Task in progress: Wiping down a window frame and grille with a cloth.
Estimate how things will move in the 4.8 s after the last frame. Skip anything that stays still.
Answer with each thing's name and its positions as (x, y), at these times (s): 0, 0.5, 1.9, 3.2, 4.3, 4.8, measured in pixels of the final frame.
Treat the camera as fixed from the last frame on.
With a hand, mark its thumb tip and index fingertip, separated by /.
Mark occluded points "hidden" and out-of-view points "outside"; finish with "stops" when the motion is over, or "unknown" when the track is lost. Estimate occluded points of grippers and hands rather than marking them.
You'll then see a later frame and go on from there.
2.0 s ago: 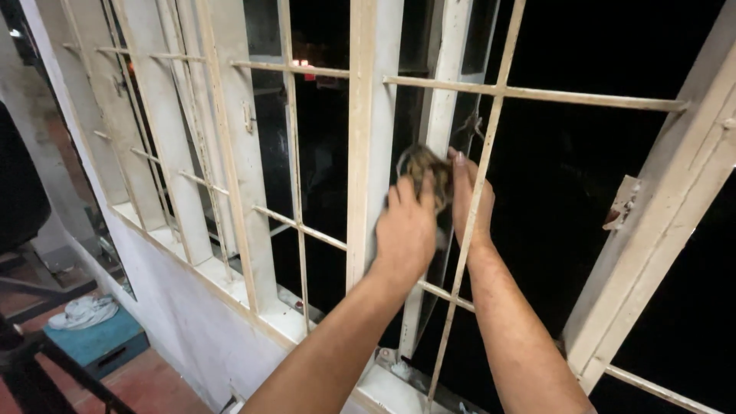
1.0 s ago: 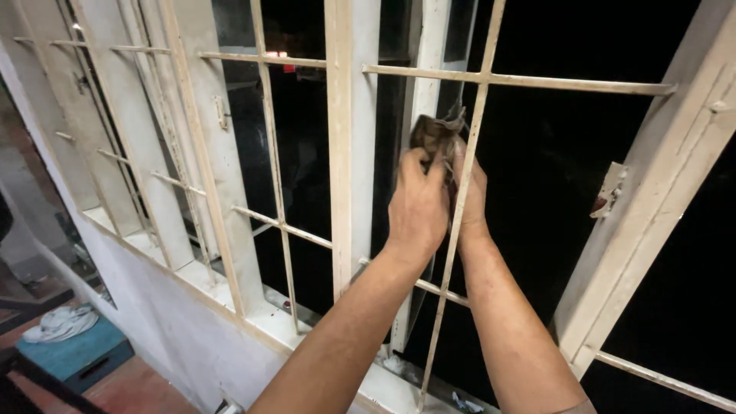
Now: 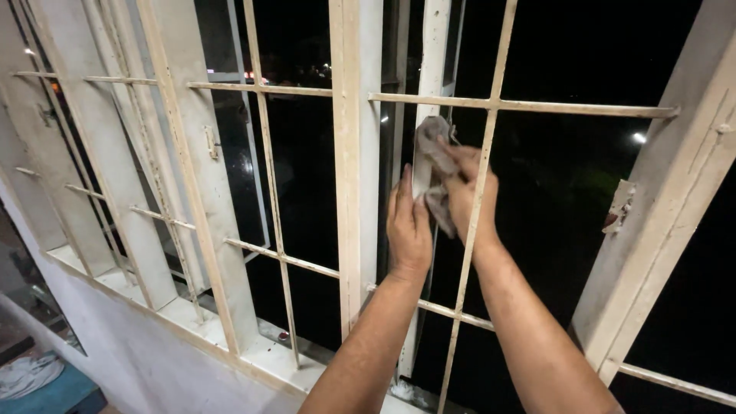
gray-brown cleaning cloth: (437, 167) (447, 136) (433, 196) (465, 219) (415, 30) (411, 92)
left hand: (419, 196)/(408, 167) (422, 199)/(404, 168) (434, 213)/(396, 171) (444, 268)/(408, 200) (433, 172)/(396, 138) (413, 179)/(397, 158)
right hand: (443, 170)/(444, 140) (451, 122)/(445, 107) (448, 203)/(429, 183) (472, 201)/(458, 190) (364, 79)/(360, 21) (359, 128)/(343, 73)

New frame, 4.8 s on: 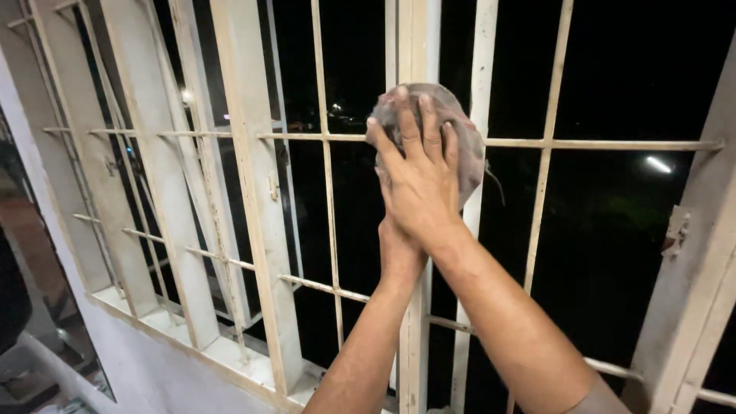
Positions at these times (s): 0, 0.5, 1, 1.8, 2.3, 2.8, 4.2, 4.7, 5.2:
gray-brown cleaning cloth: (430, 136) (415, 163) (414, 163) (400, 159) (417, 209) (396, 186) (368, 301) (371, 308) (380, 303)
left hand: (432, 210)/(416, 191) (409, 187)/(399, 169) (425, 203)/(391, 167) (411, 198)/(379, 165) (407, 201)/(376, 166) (412, 243)/(382, 216) (364, 344)/(343, 290) (328, 347)/(343, 292) (324, 352)/(341, 300)
right hand: (384, 167)/(371, 122) (412, 187)/(434, 143) (410, 156)/(422, 135) (391, 156)/(408, 133) (419, 196)/(418, 209) (385, 223)/(373, 183) (373, 340)/(354, 296) (387, 339)/(356, 312) (392, 328)/(369, 305)

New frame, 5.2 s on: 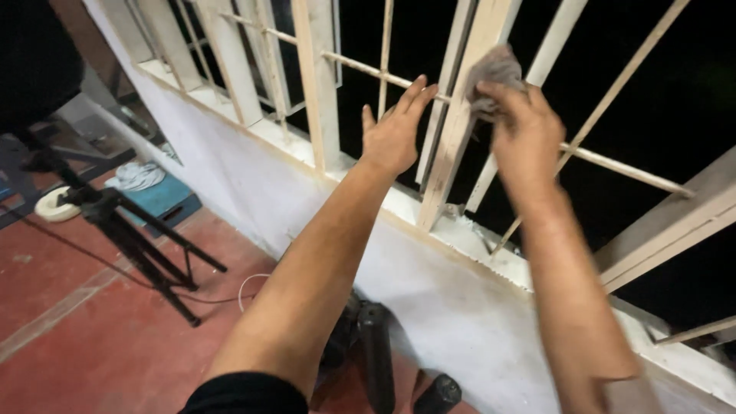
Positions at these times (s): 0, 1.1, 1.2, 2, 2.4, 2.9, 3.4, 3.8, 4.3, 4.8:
gray-brown cleaning cloth: (495, 83) (396, 78) (384, 46) (420, 17) (424, 26) outside outside outside outside (400, 1)
left hand: (406, 136)/(434, 85) (366, 62)/(388, 40) (381, 31)/(379, 14) outside/(418, 5) outside/(420, 3) outside outside outside outside (388, 5)/outside
right hand: (498, 112)/(483, 83) (439, 103)/(448, 50) (479, 88)/(491, 38) (493, 87)/(575, 13) (522, 73)/(603, 5) (443, 67)/(455, 60) (425, 58)/(431, 47) (429, 67)/(439, 76) (437, 80)/(445, 83) (422, 78)/(453, 23)

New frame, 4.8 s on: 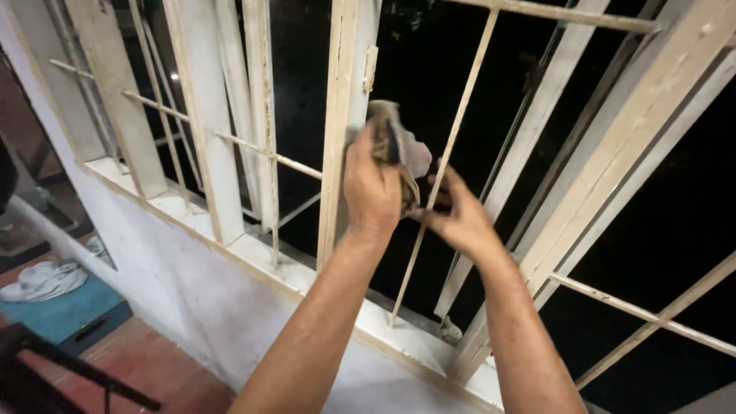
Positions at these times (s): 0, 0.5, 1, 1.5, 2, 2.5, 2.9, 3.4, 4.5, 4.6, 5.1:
gray-brown cleaning cloth: (398, 152) (421, 209) (409, 181) (405, 152) (385, 96) (358, 129) (374, 126) (370, 125) (346, 115) (351, 66) (346, 46)
left hand: (385, 154)/(371, 120) (429, 194)/(413, 198) (404, 170)/(426, 162) (392, 145)/(408, 140) (339, 123)/(310, 89) (346, 136)/(322, 107) (357, 138)/(320, 106) (357, 134)/(326, 104) (319, 130)/(331, 115) stops
right hand: (416, 214)/(441, 162) (441, 195)/(434, 168) (430, 208)/(447, 168) (403, 197)/(410, 159) (378, 139)/(413, 102) (362, 130)/(371, 105) (384, 112)/(363, 107) (375, 115)/(372, 106) (335, 125)/(329, 112) (331, 82)/(324, 69) (328, 59)/(317, 42)

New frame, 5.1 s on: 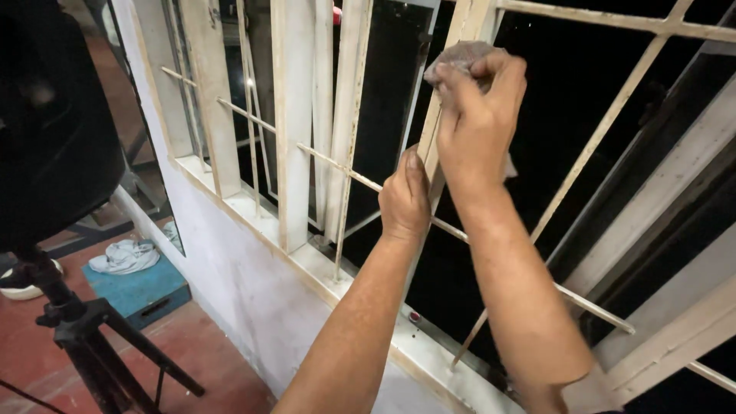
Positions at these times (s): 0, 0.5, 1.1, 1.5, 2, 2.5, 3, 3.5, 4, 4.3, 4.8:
gray-brown cleaning cloth: (469, 75) (480, 22) (459, 84) (433, 190) (431, 227) (454, 194) (488, 205) (489, 238) (555, 180) (515, 231) (533, 263)
left hand: (412, 155)/(423, 142) (412, 155)/(422, 144) (414, 157)/(424, 148) (395, 154)/(424, 152) (411, 155)/(422, 158) (416, 156)/(418, 156) (418, 154)/(419, 157) (418, 157)/(421, 157) (415, 155)/(420, 160) (455, 179)/(434, 152) (508, 218)/(484, 233)
right hand: (446, 87)/(440, 70) (449, 42)/(454, 13) (444, 94)/(440, 87) (423, 218)/(413, 188) (440, 245)/(417, 234) (446, 227)/(433, 199) (482, 247)/(464, 222) (485, 267)/(465, 246) (536, 216)/(529, 200) (516, 269)/(501, 254) (540, 297)/(526, 269)

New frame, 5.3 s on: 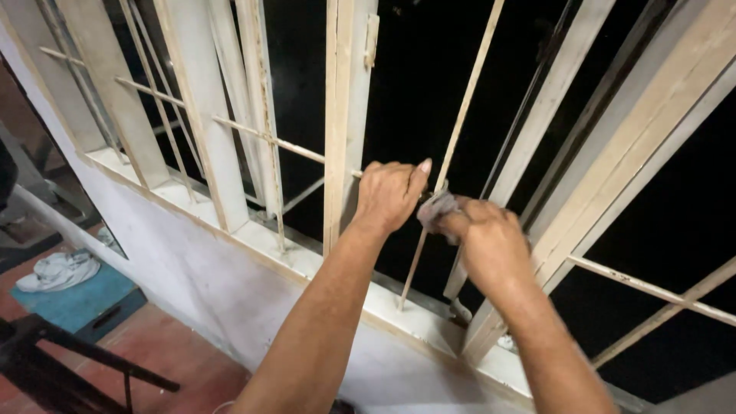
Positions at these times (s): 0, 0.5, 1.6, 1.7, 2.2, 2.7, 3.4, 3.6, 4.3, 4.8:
gray-brown cleaning cloth: (440, 213) (440, 236) (424, 289) (426, 291) (415, 294) (413, 292) (424, 299) (423, 296) (425, 292) (420, 298)
left hand: (427, 165)/(413, 186) (422, 165)/(413, 188) (412, 197)/(407, 161) (398, 221)/(390, 188) (400, 305)/(392, 277) stops
right hand: (466, 229)/(445, 220) (416, 255)/(408, 237) (417, 313)/(411, 301) (423, 325)/(412, 317) (389, 332)/(397, 285) (386, 336)/(397, 289) (400, 341)/(406, 296) (402, 332)/(409, 289) (406, 325)/(410, 292) (403, 328)/(402, 305)

